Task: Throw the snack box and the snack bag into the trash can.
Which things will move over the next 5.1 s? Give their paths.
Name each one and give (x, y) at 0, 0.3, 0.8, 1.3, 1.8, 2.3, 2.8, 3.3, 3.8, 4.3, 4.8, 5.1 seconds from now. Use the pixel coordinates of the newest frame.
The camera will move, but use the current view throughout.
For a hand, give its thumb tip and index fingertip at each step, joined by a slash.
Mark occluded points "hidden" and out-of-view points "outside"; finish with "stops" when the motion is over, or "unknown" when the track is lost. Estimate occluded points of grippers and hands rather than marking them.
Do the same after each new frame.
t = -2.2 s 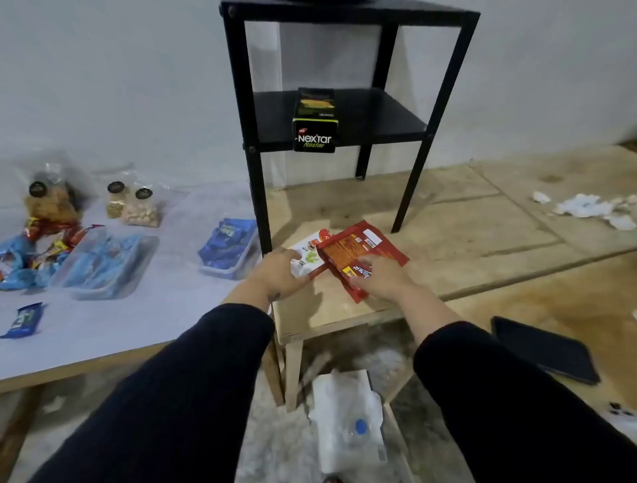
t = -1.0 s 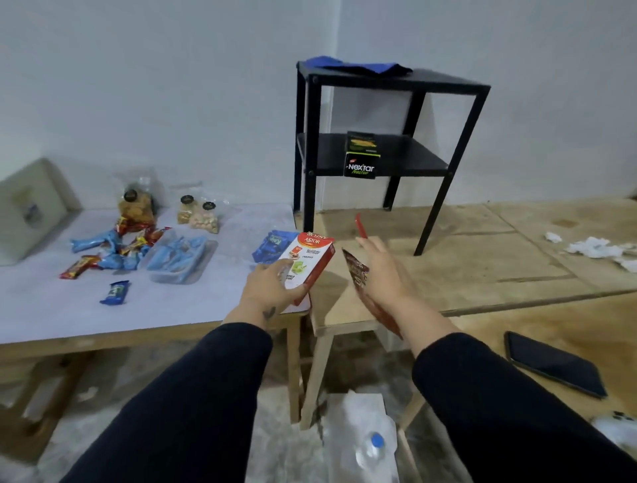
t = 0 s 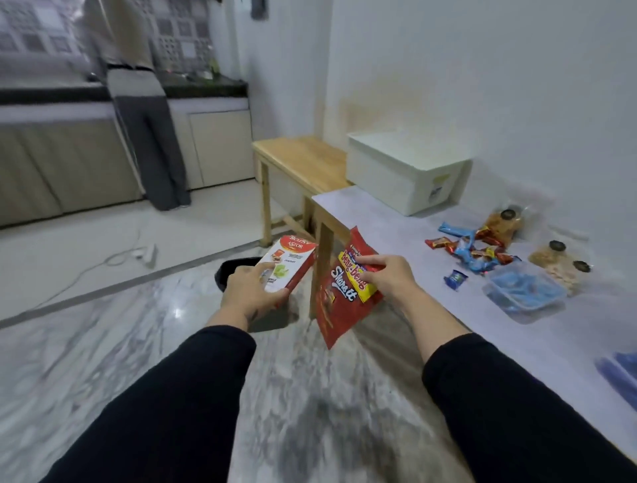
red and white snack box: (286, 263) (236, 242) (227, 223) (243, 254) (246, 263) hidden hidden hidden hidden hidden hidden hidden
red snack bag: (345, 288) (279, 254) (259, 225) (266, 250) (259, 265) hidden hidden hidden hidden hidden hidden hidden
left hand: (293, 287)/(274, 263) (236, 262)/(222, 242) (228, 233)/(218, 225) (244, 257)/(237, 256) (247, 264)/(244, 261) (282, 217)/(285, 215) (393, 264)/(400, 258) outside outside outside outside outside
right hand: (357, 279)/(352, 258) (287, 244)/(285, 232) (265, 219)/(263, 211) (268, 250)/(271, 245) (264, 262)/(268, 258) (296, 217)/(304, 214) (411, 276)/(427, 271) outside outside outside outside outside

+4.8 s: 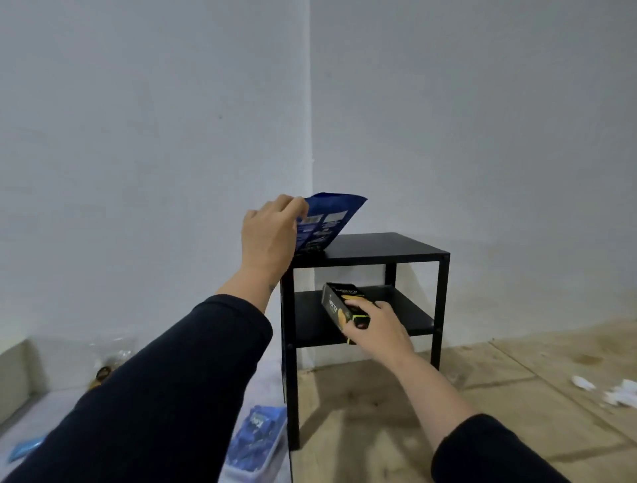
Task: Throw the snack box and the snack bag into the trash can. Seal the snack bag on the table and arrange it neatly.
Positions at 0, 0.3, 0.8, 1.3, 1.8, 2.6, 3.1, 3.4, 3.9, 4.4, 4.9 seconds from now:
black Nextar snack box: (345, 306) (281, 327) outside outside outside outside outside outside hidden hidden hidden
blue Kalpa snack bag: (320, 221) (223, 250) outside outside hidden outside outside outside hidden hidden hidden
left hand: (287, 219)/(299, 213) (150, 233)/(153, 212) outside unknown
right hand: (346, 321)/(347, 298) (281, 343)/(279, 310) outside outside outside outside outside outside outside outside (59, 394)/(72, 386)

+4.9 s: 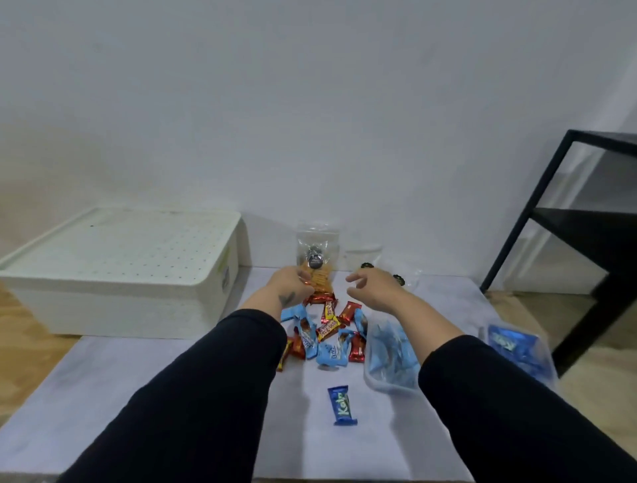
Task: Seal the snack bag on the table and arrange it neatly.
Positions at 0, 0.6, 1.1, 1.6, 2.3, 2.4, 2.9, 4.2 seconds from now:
left hand: (314, 288)/(310, 277) (303, 239)/(287, 229) (303, 239)/(303, 239) (302, 241)/(304, 239) (308, 238)/(310, 238) stops
right hand: (348, 288)/(346, 279) (336, 241)/(344, 230) (336, 240)/(332, 240) (333, 243)/(332, 244) (325, 240)/(325, 241) (325, 240)/(326, 241) (322, 241)/(323, 241) (327, 235)/(328, 241)

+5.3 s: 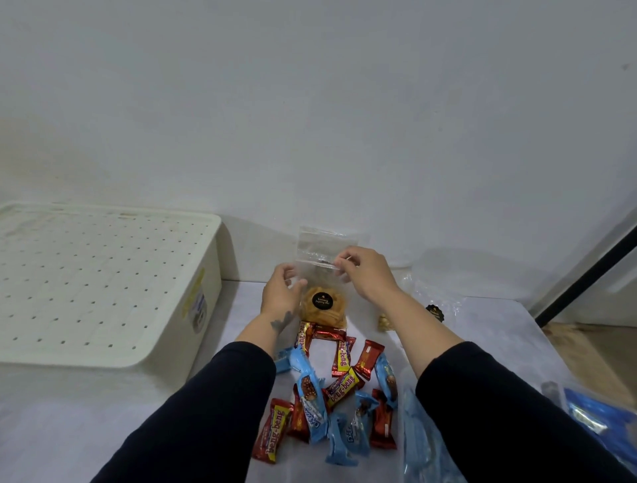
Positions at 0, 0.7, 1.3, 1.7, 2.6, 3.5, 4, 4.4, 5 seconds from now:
clear zip bag of orange crackers: (322, 299) (273, 280) (277, 274) stops
clear zip bag of dark cookies: hidden (313, 275) (320, 274) (349, 294) (364, 305) (360, 304) (360, 304) (358, 301) (349, 301)
left hand: (303, 278)/(295, 266) (250, 262)/(250, 261) (279, 270)/(251, 255) (347, 265)/(332, 248) (360, 270)/(365, 273) (350, 269)/(359, 272) (359, 267)/(359, 270) (360, 265)/(357, 265) (346, 260)/(353, 268)
right hand: (335, 258)/(333, 267) (298, 240)/(295, 248) (345, 255)/(345, 253) (377, 279)/(373, 280) (391, 276)/(389, 281) (364, 272)/(364, 276) (376, 271)/(373, 272) (377, 264)/(374, 273) (368, 262)/(363, 269)

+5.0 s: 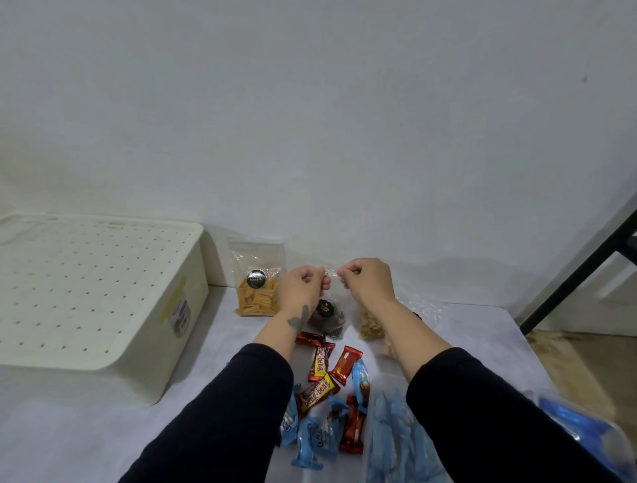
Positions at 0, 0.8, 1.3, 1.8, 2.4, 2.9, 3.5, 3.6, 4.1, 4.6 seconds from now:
clear zip bag of dark cookies: (326, 308) (313, 288) (311, 280) stops
clear zip bag of pale yellow snacks: (370, 322) (370, 322) (370, 303) (376, 304) (387, 316) (387, 318) (388, 316) (388, 316) (377, 310) (381, 312)
left hand: (321, 268)/(327, 276) (297, 271)/(281, 262) (336, 293)/(335, 286) (362, 278)/(353, 281) (378, 288)/(379, 286) (378, 291)/(381, 290) (374, 288)/(374, 289) (375, 287)/(375, 289) (364, 277)/(365, 278) (371, 279)/(378, 286)
right hand: (342, 269)/(338, 276) (333, 258)/(329, 250) (379, 284)/(380, 275) (393, 283)/(398, 276) (408, 291)/(408, 295) (402, 294)/(401, 298) (385, 288)/(387, 291) (385, 288)/(388, 292) (394, 284)/(392, 291) (394, 280)/(392, 290)

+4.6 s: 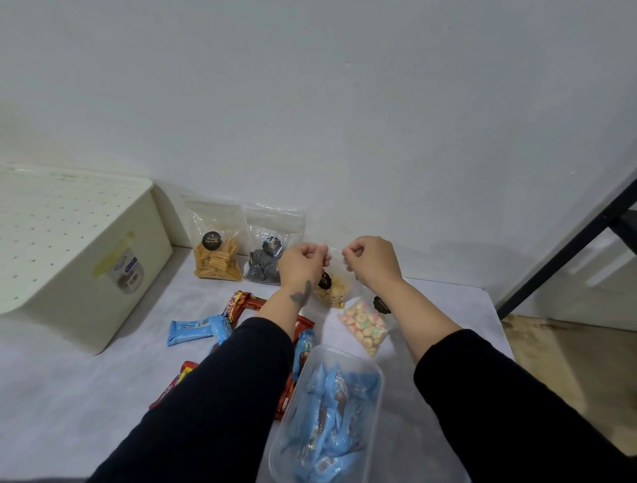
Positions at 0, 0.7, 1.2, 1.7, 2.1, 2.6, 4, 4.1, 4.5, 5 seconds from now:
clear zip bag of pale yellow snacks: (330, 282) (328, 277) (326, 277) (328, 278) (328, 281) (329, 281) (334, 278) (334, 278) (332, 280) (328, 268)
left hand: (324, 246)/(329, 254) (317, 243)/(303, 225) (310, 238)/(314, 240) (314, 240)/(319, 241) (313, 242)/(319, 243) (315, 244)/(320, 246) (328, 238)/(334, 250) (328, 241)/(335, 250) (325, 244)/(331, 251) (313, 247)/(305, 238)
right hand: (349, 249)/(345, 259) (350, 257)/(349, 256) (351, 257)/(348, 255) (345, 255)/(341, 254) (342, 256)/(337, 254) (333, 254)/(333, 253) (341, 255)/(341, 252) (342, 249)/(340, 253) (344, 245)/(344, 252) (349, 242)/(343, 240)

